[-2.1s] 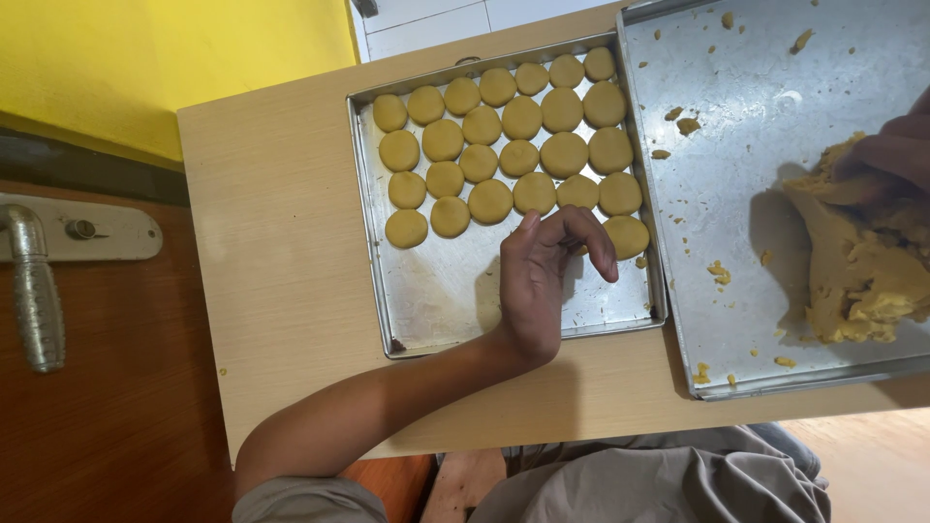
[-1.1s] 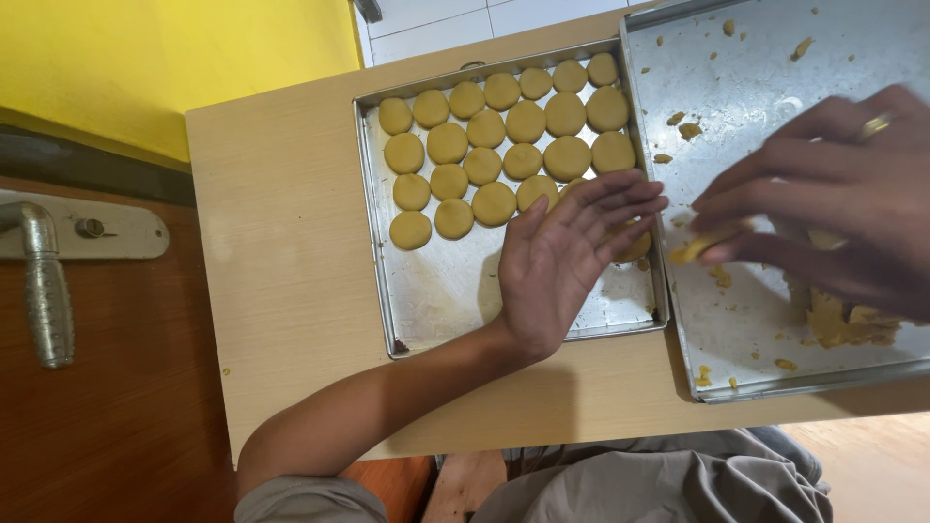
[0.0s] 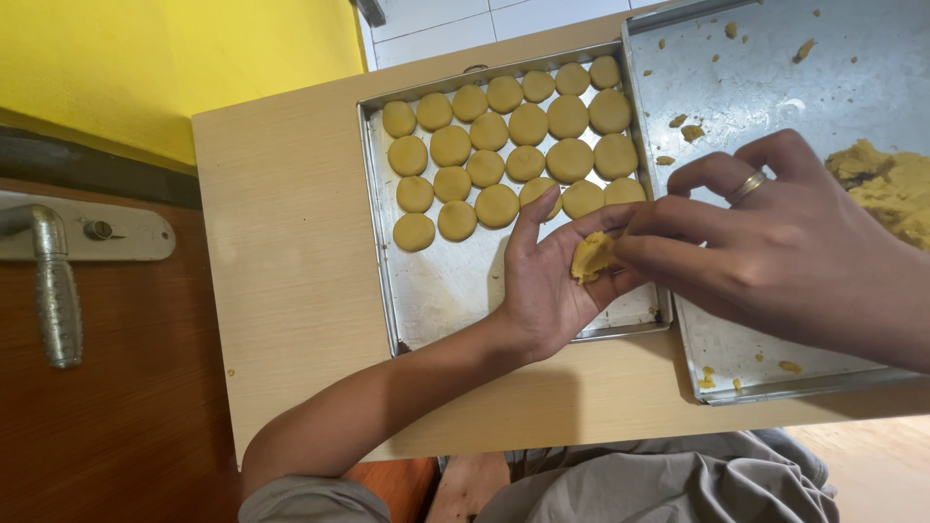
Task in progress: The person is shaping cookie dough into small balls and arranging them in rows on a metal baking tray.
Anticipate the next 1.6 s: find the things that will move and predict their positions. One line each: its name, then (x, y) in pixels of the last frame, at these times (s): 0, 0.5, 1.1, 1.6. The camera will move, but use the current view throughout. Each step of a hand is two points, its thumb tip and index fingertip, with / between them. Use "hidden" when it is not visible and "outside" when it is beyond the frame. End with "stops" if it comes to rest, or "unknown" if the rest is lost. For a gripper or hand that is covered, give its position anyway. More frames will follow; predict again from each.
right hand: (639, 243)/(627, 240) (733, 152)/(710, 149) (727, 161)/(696, 112) (748, 117)/(733, 143)

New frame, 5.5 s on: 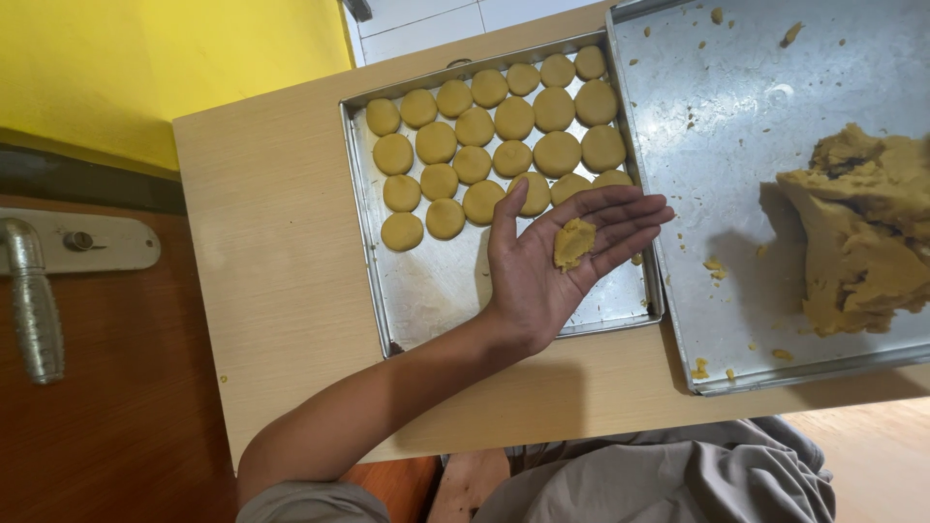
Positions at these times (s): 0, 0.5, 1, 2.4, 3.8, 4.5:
left hand: (530, 172)/(639, 196) (543, 172)/(653, 196) (532, 173)/(648, 190) (537, 169)/(653, 190) (512, 176)/(620, 178) (515, 176)/(619, 165)

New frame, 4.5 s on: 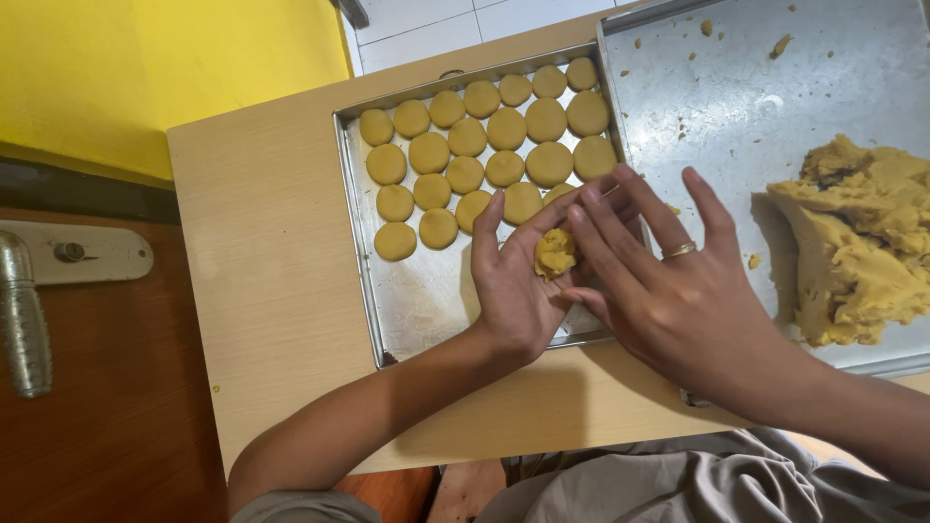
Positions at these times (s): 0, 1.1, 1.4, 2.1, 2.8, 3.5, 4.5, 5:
small piece of yellow cookie dough: (554, 253) (554, 275) (556, 273) (550, 288) (551, 292) (547, 293) (545, 278) (544, 271)
left hand: (502, 189)/(606, 178) (519, 183)/(631, 190) (517, 186)/(627, 204) (520, 183)/(638, 197) (529, 186)/(647, 205) (504, 177)/(638, 204) (502, 159)/(595, 172) (504, 153)/(635, 173)
right hand: (571, 298)/(572, 212) (551, 285)/(549, 243) (548, 294)/(558, 249) (572, 276)/(543, 256) (569, 289)/(556, 277) (569, 291)/(545, 281) (514, 346)/(521, 250) (597, 275)/(531, 270)

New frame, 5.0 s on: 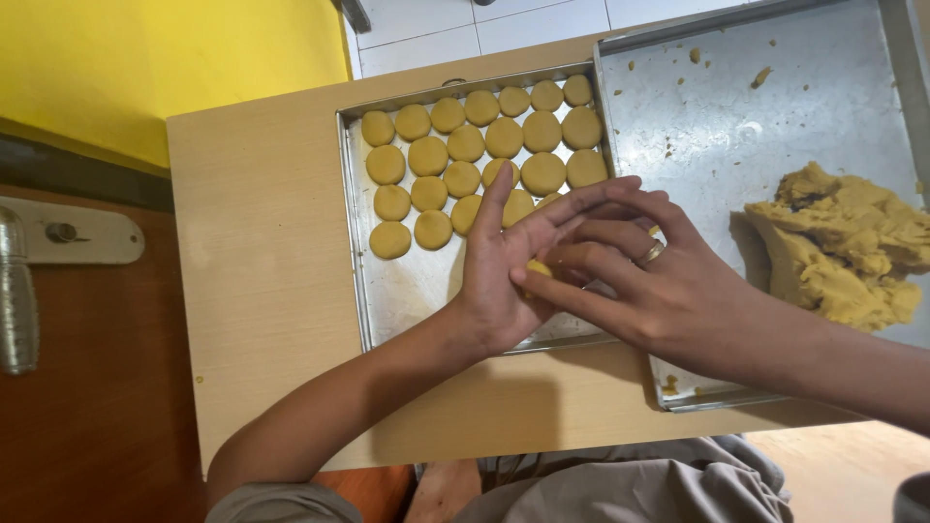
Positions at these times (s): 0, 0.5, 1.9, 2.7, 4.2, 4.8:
small piece of yellow cookie dough: (538, 273) (510, 208) (505, 200) (511, 206) stops
left hand: (505, 159)/(627, 185) (471, 77)/(611, 89) (485, 118)/(569, 115) (486, 127)/(557, 119) (466, 126)/(568, 126) (463, 125)/(574, 118)
right hand: (588, 280)/(525, 271) (570, 266)/(502, 202) (524, 196)/(483, 206) (502, 221)/(502, 177) (509, 221)/(488, 188) (517, 201)/(492, 199)

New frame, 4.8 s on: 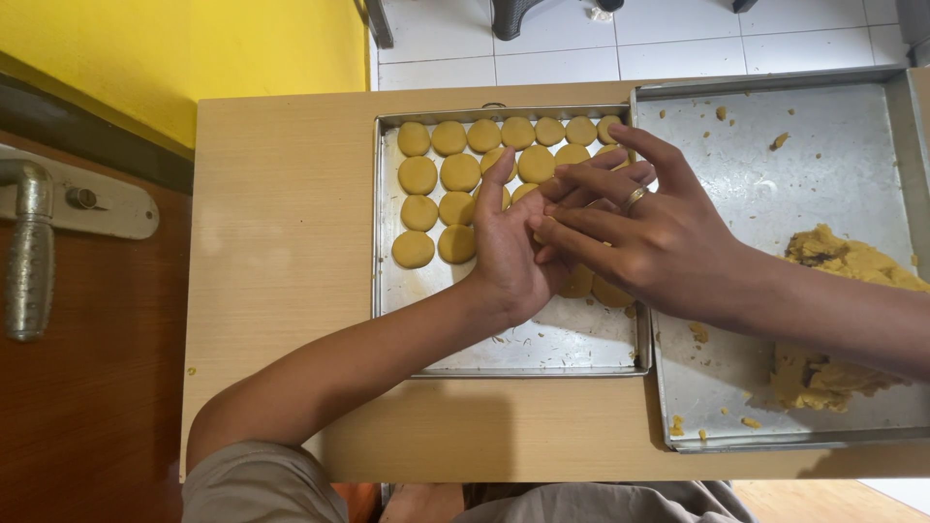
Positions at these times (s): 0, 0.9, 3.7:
small piece of yellow cookie dough: (546, 231) (547, 229) (535, 202)
left hand: (515, 145)/(621, 152) (505, 143)/(622, 152) (487, 124)/(566, 135)
right hand: (563, 223)/(539, 219) (589, 212)/(558, 208) (887, 450)/outside

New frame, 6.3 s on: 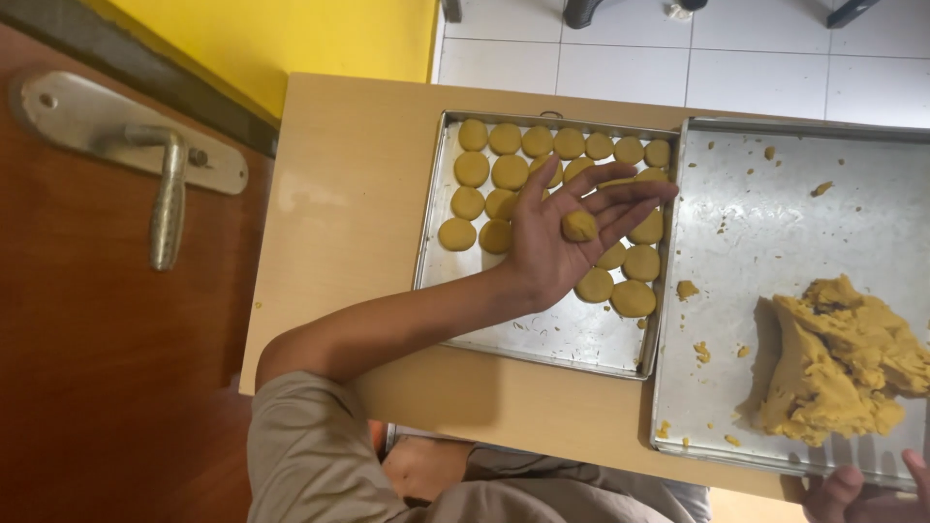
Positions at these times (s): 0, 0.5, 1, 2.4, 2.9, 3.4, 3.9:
small piece of yellow cookie dough: (578, 225) (554, 258) (559, 284) (616, 285) (567, 281) hidden hidden
left hand: (557, 153)/(635, 177) (514, 185)/(611, 174) (517, 216)/(595, 179) (599, 228)/(648, 211) (571, 227)/(625, 194) (572, 225)/(613, 208) (556, 324)/(609, 230)
right hand: (860, 472)/(855, 459) (869, 486)/(928, 474) (649, 454)/(674, 370) (621, 361)/(602, 256) (596, 376)/(591, 273) (529, 413)/(526, 252) (553, 400)/(533, 239)

